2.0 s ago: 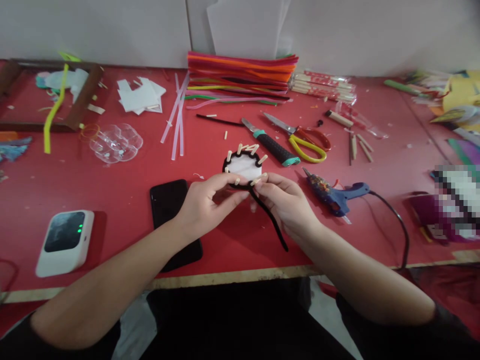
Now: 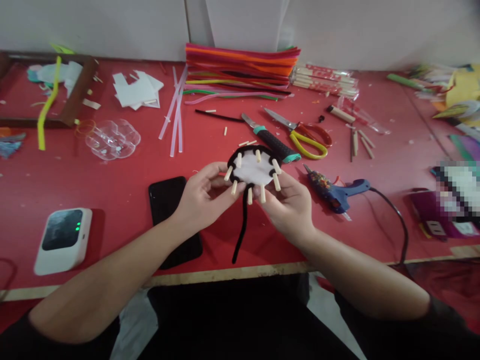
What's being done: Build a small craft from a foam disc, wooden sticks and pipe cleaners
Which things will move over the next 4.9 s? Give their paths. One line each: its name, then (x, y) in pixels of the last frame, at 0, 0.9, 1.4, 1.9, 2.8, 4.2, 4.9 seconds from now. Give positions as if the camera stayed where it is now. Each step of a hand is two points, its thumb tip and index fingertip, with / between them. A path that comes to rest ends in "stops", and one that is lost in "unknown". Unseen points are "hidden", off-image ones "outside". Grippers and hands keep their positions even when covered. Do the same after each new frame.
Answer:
white foam disc with wooden sticks: (253, 170) (252, 170) (242, 160) (242, 160) (240, 157) (241, 159) (242, 163)
long black pipe cleaner: (245, 215) (234, 209) (237, 204) (244, 191) (240, 184) (256, 189) (246, 184)
left hand: (247, 186)/(237, 175) (248, 185)/(241, 174) (237, 178)/(229, 180) (236, 175)/(230, 173) (234, 173)/(228, 171) (235, 175)/(229, 176) (240, 181)/(230, 179)
right hand: (250, 188)/(259, 193) (251, 188)/(257, 191) (247, 180)/(252, 182) (239, 186)/(243, 188) (238, 187)/(242, 188) (245, 186)/(244, 186) (249, 184)/(245, 186)

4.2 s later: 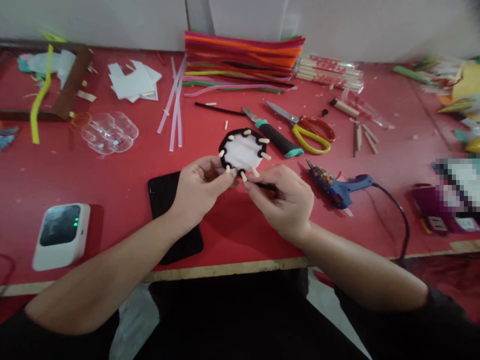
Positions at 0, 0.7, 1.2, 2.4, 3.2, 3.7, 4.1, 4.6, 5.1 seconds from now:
white foam disc with wooden sticks: (243, 153) (244, 157) (243, 157) (231, 147) (227, 143) (227, 142) (230, 145) (235, 150) (235, 149)
long black pipe cleaner: (259, 184) (248, 179) (248, 180) (251, 175) (260, 175) (263, 174) (262, 176) (270, 192) (267, 194)
blue hot glue gun: (336, 188) (336, 188) (336, 188) (336, 188) (336, 188) (347, 174) (322, 182) (295, 199) (291, 201)
left hand: (237, 170)/(231, 171) (242, 176)/(232, 174) (245, 177)/(232, 174) (235, 165)/(223, 164) (230, 161)/(217, 161) (230, 160)/(218, 161) (231, 162)/(220, 164) (238, 168)/(229, 167) (238, 167)/(228, 167)
right hand: (247, 181)/(246, 181) (251, 179)/(247, 181) (251, 180)/(247, 181) (251, 176)/(247, 175) (357, 197)/(346, 176) (323, 187)/(327, 168) (292, 186)/(296, 185) (279, 201)/(282, 193) (279, 199)/(283, 196)

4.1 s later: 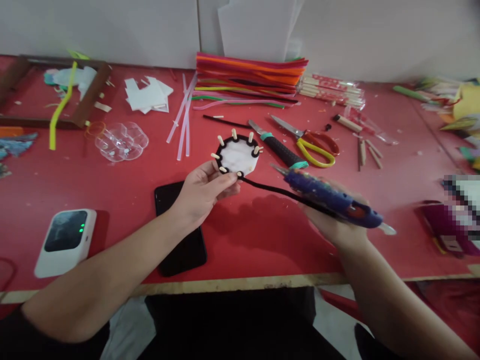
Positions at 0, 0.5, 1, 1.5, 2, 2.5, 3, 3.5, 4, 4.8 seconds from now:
long black pipe cleaner: (269, 188) (277, 205) stops
blue hot glue gun: (331, 198) (304, 214) (300, 216) (300, 217) (301, 217) (302, 216) (302, 217) (303, 216) stops
right hand: (298, 200)/(302, 198) (285, 214)/(288, 206) (285, 212)/(289, 209) (285, 213)/(292, 212) (285, 213)/(295, 214) (287, 212)/(298, 215) (287, 212)/(299, 218) (288, 211)/(301, 217) (288, 212)/(297, 214) (293, 210)/(299, 215)

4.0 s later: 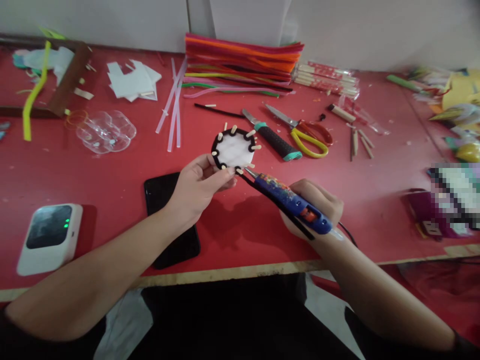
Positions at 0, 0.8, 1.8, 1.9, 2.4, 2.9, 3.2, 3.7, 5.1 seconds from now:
white foam disc with wooden sticks: (233, 149) (233, 149) (231, 152) (231, 151) (231, 151) (232, 155) (235, 157) (242, 165) (230, 151)
long black pipe cleaner: (268, 195) (268, 195) (266, 185) (265, 184) (252, 172) (253, 172) (260, 173) (261, 172) (243, 169)
blue hot glue gun: (293, 204) (294, 201) (329, 184) stops
left hand: (236, 170)/(226, 168) (235, 170)/(225, 168) (234, 168)/(224, 166) (234, 168)/(223, 165) (233, 166)/(221, 168) (233, 170)/(225, 169) (235, 172)/(228, 170) (234, 182)/(224, 178) (231, 167)/(221, 168)
right hand: (281, 201)/(289, 203) (286, 200)/(292, 204) (342, 181)/(328, 168) (343, 175)/(324, 159) (257, 174)/(250, 174) (261, 172)/(251, 173) (261, 171)/(253, 174) (253, 168)/(261, 184) (250, 189)/(239, 173)

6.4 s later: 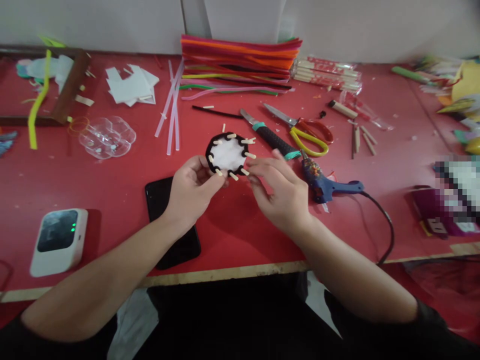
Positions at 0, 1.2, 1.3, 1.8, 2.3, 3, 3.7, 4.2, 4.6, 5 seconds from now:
white foam disc with wooden sticks: (227, 155) (234, 161) (236, 163) (233, 159) (236, 165) (235, 163) (235, 163) (232, 158) (233, 160) (222, 153)
long black pipe cleaner: (246, 174) (252, 178) (253, 179) (259, 179) (250, 182) (253, 178) (249, 182) (253, 177) (259, 183) (247, 183)
left hand: (227, 170)/(217, 171) (231, 178)/(229, 178) (232, 180)/(232, 178) (233, 175)/(233, 171) (235, 182)/(228, 182) (234, 183)/(230, 178) (235, 182)/(230, 184) (234, 176)/(229, 176) (234, 175)/(234, 174) (224, 168)/(224, 170)
right hand: (255, 177)/(243, 176) (250, 182)/(244, 174) (248, 184)/(243, 174) (250, 179)/(244, 170) (254, 180)/(245, 180) (255, 178)/(251, 182) (247, 181)/(246, 182) (252, 180)/(251, 175) (252, 181)/(247, 182) (244, 185)/(244, 186)

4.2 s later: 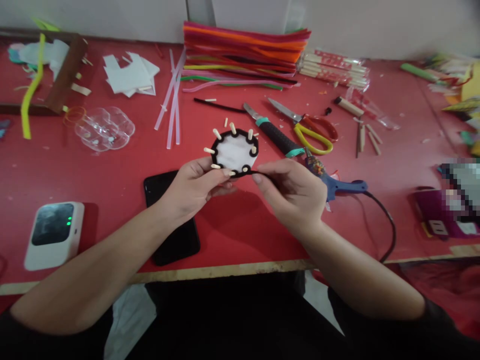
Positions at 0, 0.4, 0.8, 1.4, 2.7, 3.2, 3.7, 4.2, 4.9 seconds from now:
white foam disc with wooden sticks: (235, 153) (236, 155) (225, 148) (229, 153) (226, 148) (231, 152) (232, 152) (225, 148) (229, 154)
long black pipe cleaner: (257, 173) (263, 180) (249, 180) (249, 176) (250, 172) (256, 175) (249, 178) (260, 171) (263, 180)
blue hot glue gun: (329, 184) (329, 184) (329, 184) (329, 184) (329, 184) (329, 184) (329, 184) (319, 179) (355, 184)
left hand: (237, 172)/(231, 171) (237, 171)/(237, 171) (226, 164)/(227, 166) (224, 171)/(225, 170) (228, 164)/(224, 166) (232, 169)/(231, 167) (232, 169)/(231, 168) (226, 163)/(226, 163) (230, 170)/(225, 176)
right hand: (255, 176)/(255, 171) (255, 177)/(250, 178) (246, 181)/(247, 182) (258, 184)/(251, 188) (256, 178)/(250, 173) (253, 178)/(247, 172) (251, 174)/(254, 182) (319, 180)/(311, 170) (323, 188)/(331, 173)

